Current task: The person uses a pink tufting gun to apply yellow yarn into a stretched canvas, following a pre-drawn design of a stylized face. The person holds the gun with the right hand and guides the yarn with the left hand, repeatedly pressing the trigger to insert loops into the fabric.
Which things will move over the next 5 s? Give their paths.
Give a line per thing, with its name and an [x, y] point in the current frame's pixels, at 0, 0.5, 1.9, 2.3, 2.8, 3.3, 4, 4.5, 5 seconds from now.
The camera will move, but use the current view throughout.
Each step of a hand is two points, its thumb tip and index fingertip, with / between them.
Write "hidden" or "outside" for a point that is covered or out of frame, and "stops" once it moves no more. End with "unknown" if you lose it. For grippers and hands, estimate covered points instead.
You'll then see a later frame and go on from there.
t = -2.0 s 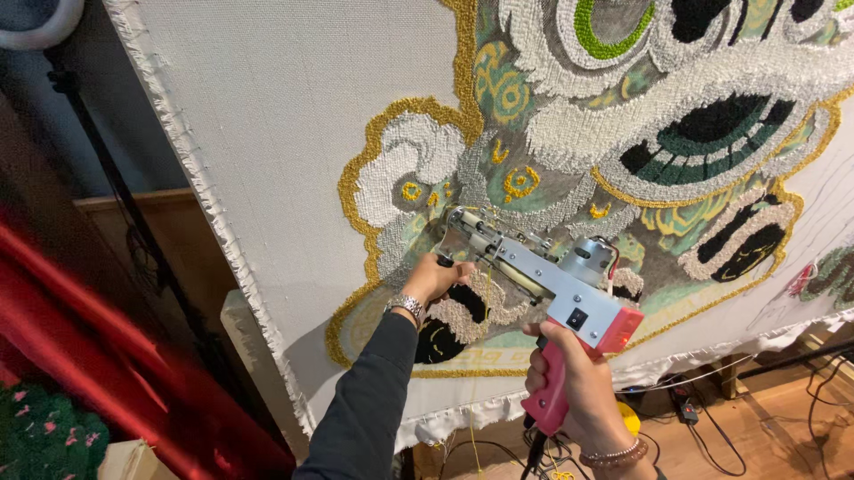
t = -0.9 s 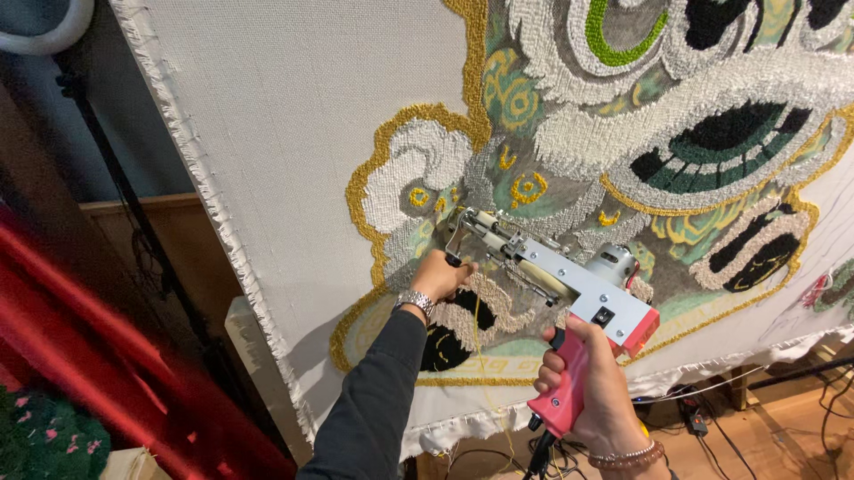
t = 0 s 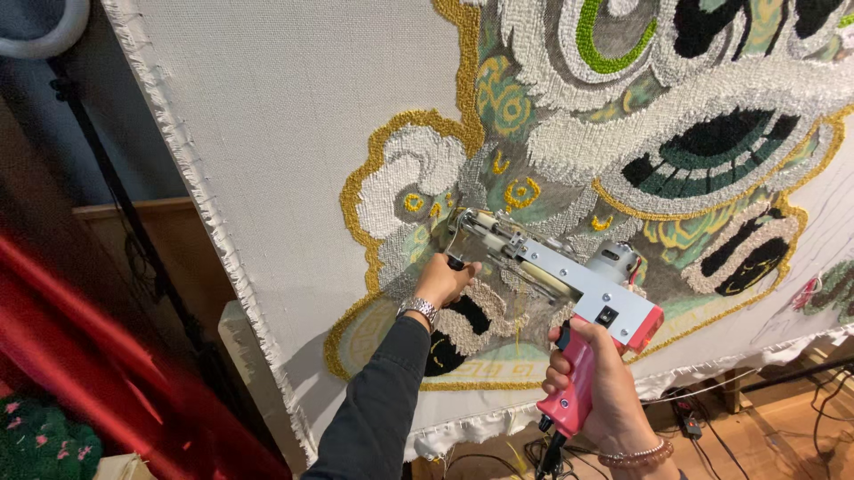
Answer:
pink and silver tufting gun: [578, 281] [590, 281] [626, 305] [633, 307] [626, 299] [614, 289] [569, 281] [578, 280] [584, 280]
yellow yarn strand: [515, 340] [502, 365] [508, 372] [512, 374] [503, 370] [501, 369] [492, 350] [521, 339] [526, 326]
left hand: [480, 265]/[467, 275] [496, 267]/[495, 262] [521, 300]/[519, 310] [524, 303]/[524, 309] [518, 306]/[515, 310] [512, 290]/[513, 292] [480, 267]/[473, 276] [488, 264]/[485, 274] [493, 262]/[491, 272]
right hand: [579, 322]/[556, 339] [596, 328]/[569, 334] [655, 360]/[612, 361] [664, 363]/[617, 364] [655, 350]/[611, 356] [635, 340]/[592, 347] [573, 324]/[549, 338] [583, 325]/[557, 339] [589, 328]/[568, 341]

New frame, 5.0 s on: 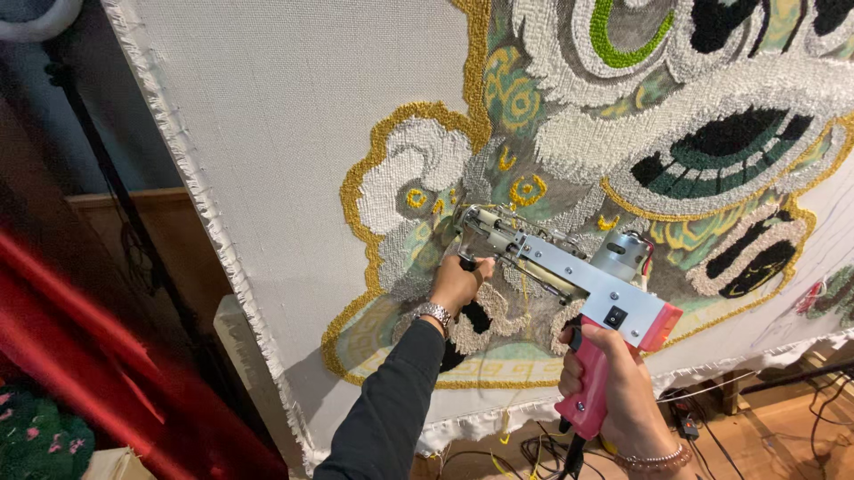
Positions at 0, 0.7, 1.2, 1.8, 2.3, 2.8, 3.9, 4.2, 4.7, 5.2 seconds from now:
pink and silver tufting gun: [584, 280] [617, 294] [645, 308] [651, 311] [650, 312] [652, 311] [632, 324] [626, 322] [624, 316] [623, 314]
yellow yarn strand: [526, 327] [498, 360] [512, 368] [530, 362] [530, 362] [530, 362] [530, 362] [516, 372] [508, 369] [499, 368]
left hand: [492, 261]/[490, 270] [524, 280]/[522, 275] [539, 282]/[532, 285] [456, 235]/[446, 232] [452, 232]/[448, 233] [460, 246]/[450, 248] [513, 303]/[506, 278] [521, 303]/[518, 291] [517, 307]/[513, 308] [511, 311]/[507, 315]
right hand: [589, 329]/[567, 342] [639, 352]/[602, 348] [682, 384]/[626, 367] [680, 386]/[624, 366] [678, 387]/[624, 368] [680, 384]/[623, 366] [661, 390]/[606, 380] [655, 387]/[603, 377] [653, 380]/[602, 372] [653, 378]/[602, 371]

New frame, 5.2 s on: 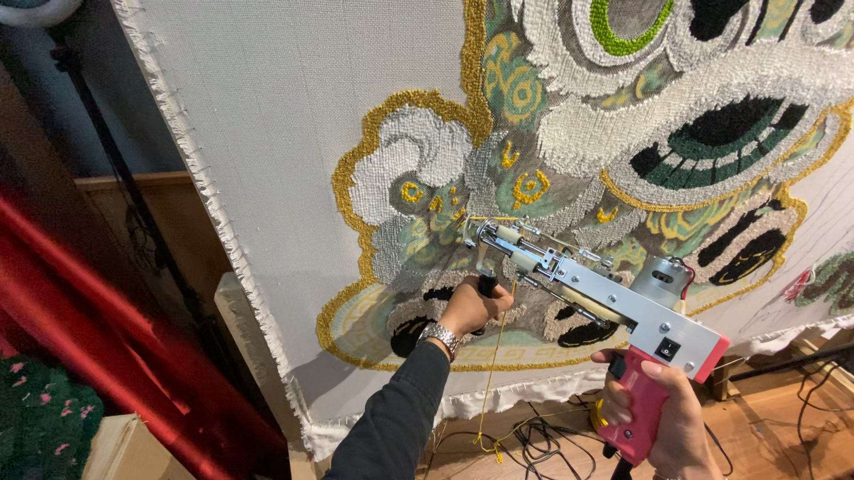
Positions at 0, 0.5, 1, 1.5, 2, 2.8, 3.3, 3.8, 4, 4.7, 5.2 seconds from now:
pink and silver tufting gun: [623, 303] [625, 303] [615, 296] [587, 279] [570, 269] [553, 270] [556, 269] [549, 269] [545, 267] [537, 261] [550, 263]
yellow yarn strand: [496, 353] [498, 353] [487, 351] [486, 348] [484, 343] [482, 343] [487, 352] [504, 347] [493, 342] [512, 349] [479, 349]
left hand: [511, 298]/[507, 302] [520, 291]/[515, 288] [513, 288]/[508, 288] [503, 273]/[498, 273] [497, 264]/[494, 273] [471, 253]/[456, 269] [469, 254]/[457, 265] [469, 251]/[457, 268] [468, 245]/[463, 255] [468, 249]/[467, 268] [460, 247]/[454, 261]
right hand: [651, 366]/[600, 359] [653, 365]/[603, 358] [643, 358]/[592, 351] [599, 333]/[569, 332] [580, 320]/[579, 318] [568, 326]/[568, 318] [568, 328]/[572, 326] [573, 330]/[578, 303] [581, 321]/[588, 308] [589, 314]/[593, 284] [568, 321]/[566, 301]

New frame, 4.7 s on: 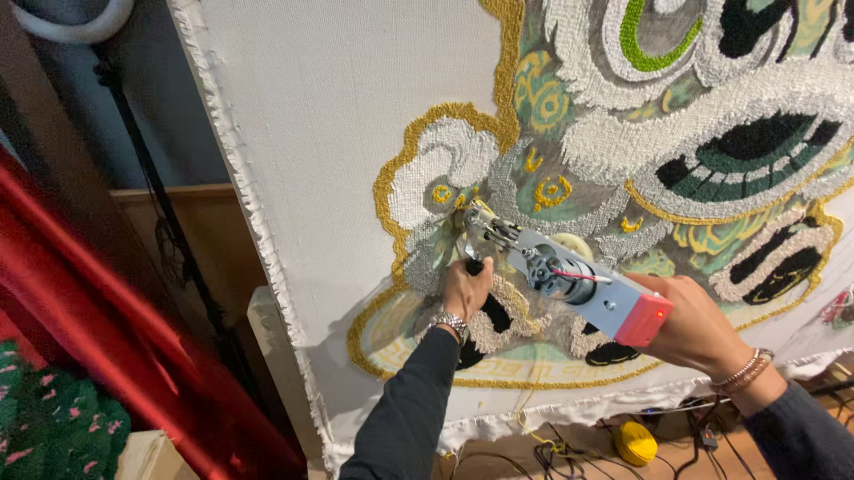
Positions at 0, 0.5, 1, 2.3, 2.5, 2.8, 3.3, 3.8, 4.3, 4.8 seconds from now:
pink and silver tufting gun: [558, 273] [571, 275] [576, 278] [667, 307] [677, 305] [678, 304] [666, 307] [646, 284] [692, 197] [637, 139]
yellow yarn strand: [534, 360] [501, 360] [502, 360] [554, 397] [549, 347] [549, 347] [549, 347] [527, 346] [562, 299] [616, 240]
left hand: [487, 262]/[485, 280] [480, 259]/[473, 273] [479, 259]/[470, 278] [540, 289]/[541, 274] [496, 254]/[487, 248] [464, 239]/[449, 215] [467, 243]/[444, 232] [534, 286]/[529, 277] [552, 241]/[562, 247] [506, 178]/[501, 178]
right hand: [613, 325]/[616, 296] [592, 332]/[590, 312] [582, 338]/[573, 335] [679, 374]/[642, 351] [683, 374]/[646, 350] [687, 376]/[647, 350] [680, 377]/[643, 355] [673, 349]/[630, 335] [585, 297]/[569, 261] [844, 284]/outside

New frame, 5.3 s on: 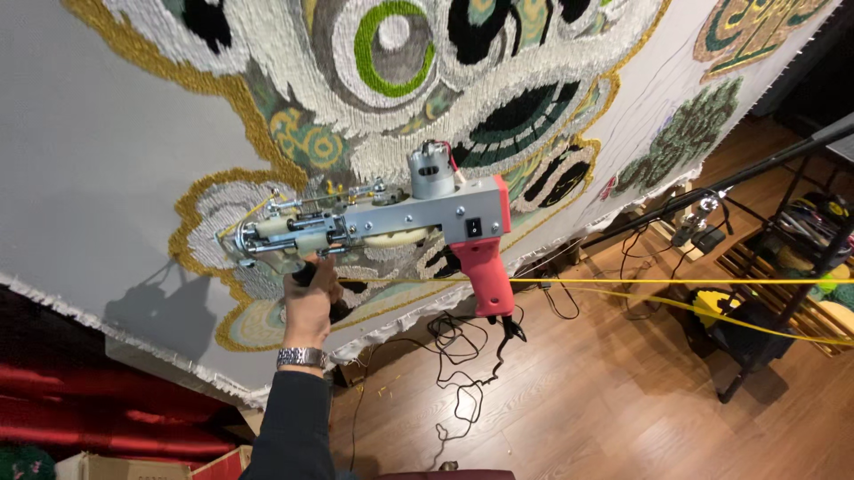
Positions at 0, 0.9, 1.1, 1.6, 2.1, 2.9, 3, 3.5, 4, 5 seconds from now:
pink and silver tufting gun: [416, 217] [468, 246] [480, 256] [514, 252] [528, 245] [528, 245] [528, 246] [521, 252] [499, 265] [465, 287]
yellow yarn strand: [627, 281] [621, 228] [419, 306] [440, 337] [415, 367] [410, 360] [407, 361] [409, 367] [395, 377] [375, 385]
left hand: [330, 261]/[324, 268] [363, 277]/[358, 280] [375, 279]/[373, 289] [407, 280]/[406, 282] [423, 281]/[431, 284] [418, 287]/[418, 293] [419, 280]/[417, 281] [413, 293]/[417, 285] [401, 305]/[404, 317] [377, 317]/[378, 307]
right hand: [773, 267]/[796, 268] [624, 194]/[643, 215] [611, 212]/[625, 229] [599, 238]/[573, 256] [559, 265]/[554, 282] [557, 265]/[549, 275] [557, 266]/[546, 276] [550, 273]/[544, 280] [526, 284]/[524, 284] [496, 311]/[483, 322]

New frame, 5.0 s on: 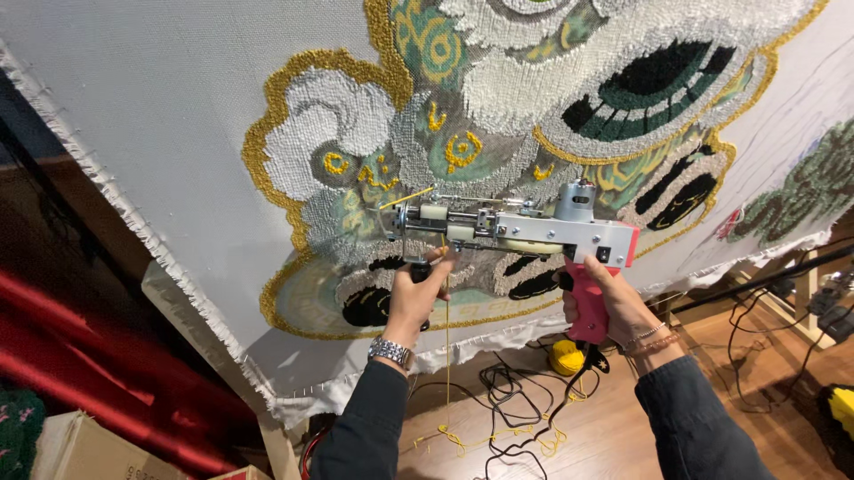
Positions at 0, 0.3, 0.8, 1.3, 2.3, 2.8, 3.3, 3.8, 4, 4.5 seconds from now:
pink and silver tufting gun: [550, 232] [542, 226] [547, 231] [552, 236] [547, 234] [530, 228] [504, 235] [510, 238] stops
yellow yarn strand: [447, 333] [446, 338] [450, 336] [447, 329] [445, 326] [438, 323] [428, 319] [430, 361] [441, 319] [444, 311]
left hand: [449, 261]/[446, 255] [448, 260]/[446, 258] [451, 260]/[452, 262] [451, 254]/[452, 259] [449, 246]/[447, 254] [442, 237]/[436, 240] [420, 235]/[422, 234] [421, 233]/[407, 243] [422, 239]/[402, 234] [403, 231]/[391, 234]
right hand: [586, 259]/[565, 275] [579, 252]/[567, 261] [572, 260]/[567, 269] [569, 271]/[568, 282] [564, 271]/[567, 281] [540, 265]/[542, 273] [495, 279]/[500, 285] [493, 284]/[478, 286] [499, 280]/[482, 285] [495, 278]/[486, 287]

